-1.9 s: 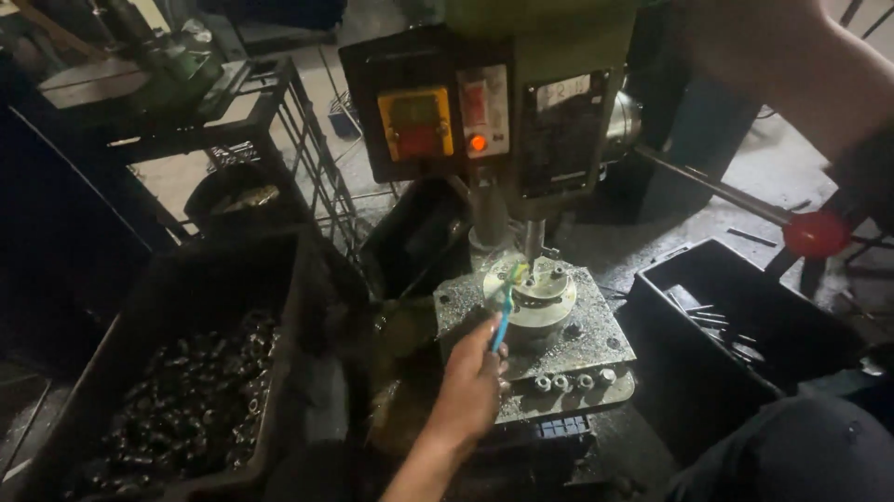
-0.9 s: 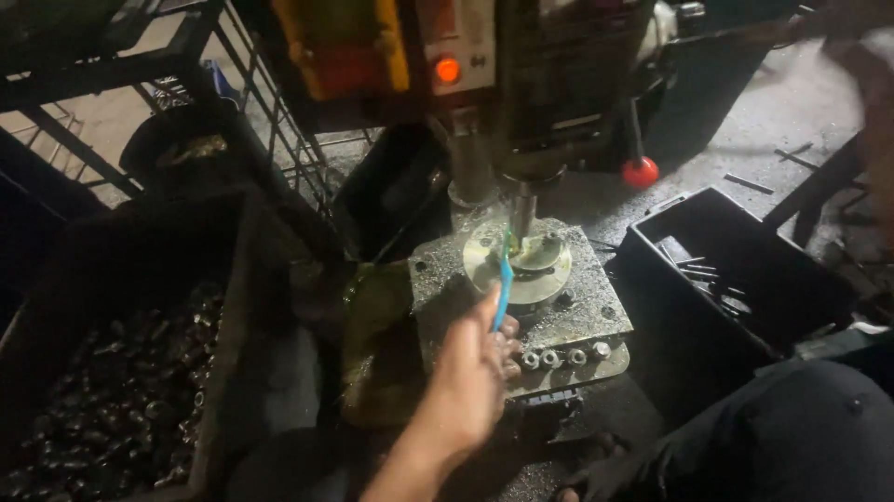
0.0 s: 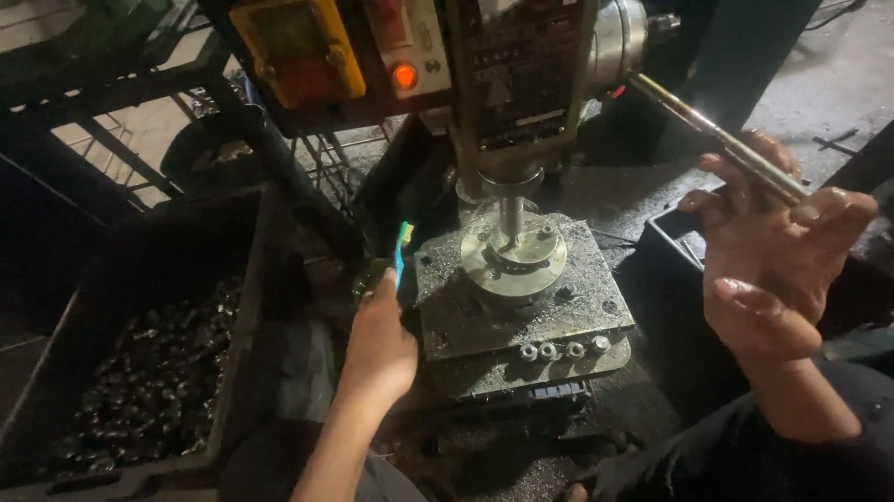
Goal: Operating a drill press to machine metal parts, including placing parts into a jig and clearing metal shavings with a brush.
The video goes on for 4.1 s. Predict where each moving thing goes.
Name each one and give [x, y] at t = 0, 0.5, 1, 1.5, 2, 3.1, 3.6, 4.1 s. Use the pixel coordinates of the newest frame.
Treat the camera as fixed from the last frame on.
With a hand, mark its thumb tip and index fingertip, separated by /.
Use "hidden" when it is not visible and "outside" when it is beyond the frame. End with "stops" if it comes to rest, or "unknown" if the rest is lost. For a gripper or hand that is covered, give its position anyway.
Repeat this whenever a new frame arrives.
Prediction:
blue toothbrush: [400, 265] [386, 276] [387, 287] [387, 293] [385, 308] stops
drill press feed handle with red knobs: [719, 137] [687, 159] [736, 119] stops
left hand: [386, 332]/[388, 270] [382, 338]/[376, 283] [405, 340]/[378, 294] [401, 329]/[363, 300] [134, 402]/[123, 412] [161, 403]/[163, 411] [157, 407]/[157, 406] [148, 347]/[159, 316]
right hand: [715, 288]/[815, 213] [687, 269]/[732, 202] [624, 285]/[625, 254] [612, 299]/[615, 269] [610, 293]/[609, 271] [605, 299]/[602, 275] [601, 300]/[596, 280] [590, 316]/[578, 298]

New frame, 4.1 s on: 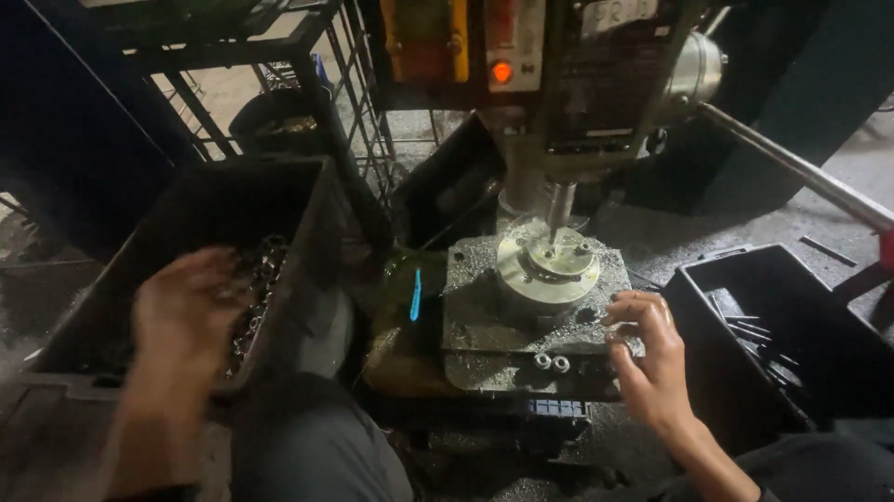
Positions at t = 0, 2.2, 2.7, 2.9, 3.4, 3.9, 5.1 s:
small metal hex nut: hidden [504, 252] [514, 253] [506, 252] [525, 247] [549, 254] [553, 258]
left hand: [211, 276]/[225, 252] [513, 272]/[535, 253] [516, 275]/[519, 209] [515, 267]/[513, 208] [528, 267]/[527, 199] [546, 266]/[544, 216] [525, 266]/[554, 215]
right hand: [617, 336]/[608, 317] [696, 372]/[690, 373] [847, 445]/[841, 430] [629, 344]/[614, 295] [625, 267]/[638, 229] [618, 301]/[620, 281] [609, 323]/[606, 315]

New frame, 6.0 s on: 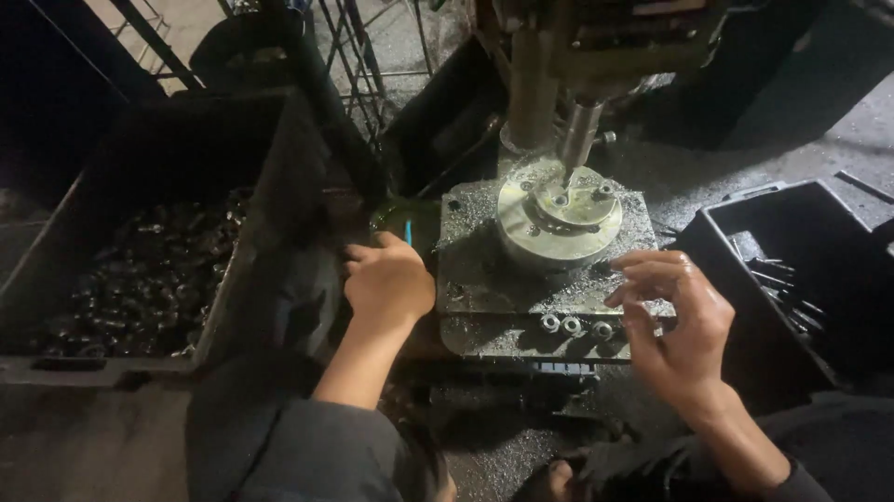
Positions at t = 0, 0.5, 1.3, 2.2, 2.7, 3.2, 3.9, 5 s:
blue toothbrush: [408, 234] [405, 232] [379, 190] [545, 233] [535, 236] [543, 231] [415, 219] [399, 246]
drill press feed handle with red knobs: outside outside outside hidden hidden outside outside [780, 65]
left hand: [419, 292]/[373, 235] [415, 287]/[394, 238] [375, 271]/[360, 206] [516, 279]/[533, 227] [512, 288]/[523, 240] [499, 287]/[525, 231] [389, 283]/[393, 225] [400, 189]/[378, 168]
right hand: [637, 291]/[628, 281] [620, 302]/[605, 299] [628, 304]/[618, 299] unknown

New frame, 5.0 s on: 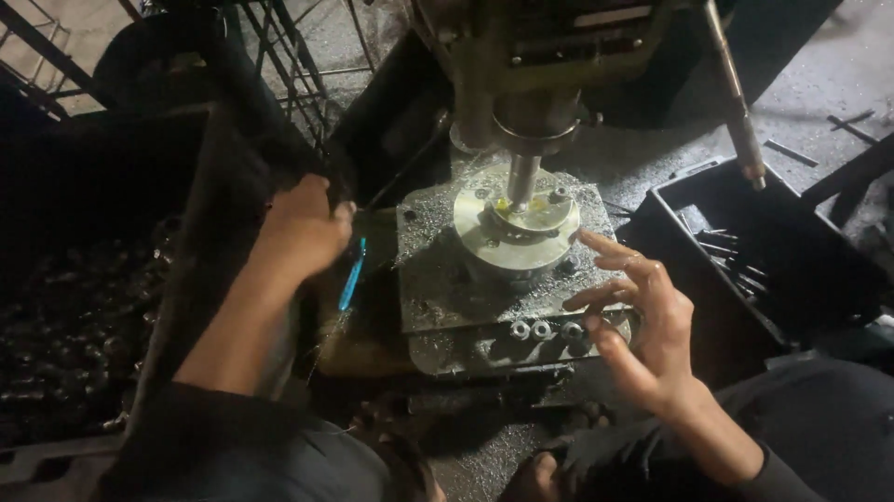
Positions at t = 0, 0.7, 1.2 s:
left hand: [347, 213]/[320, 190] [367, 219]/[353, 191] [143, 287]/[127, 279]
right hand: [591, 325]/[600, 270] [567, 326]/[565, 270] [569, 324]/[566, 274]

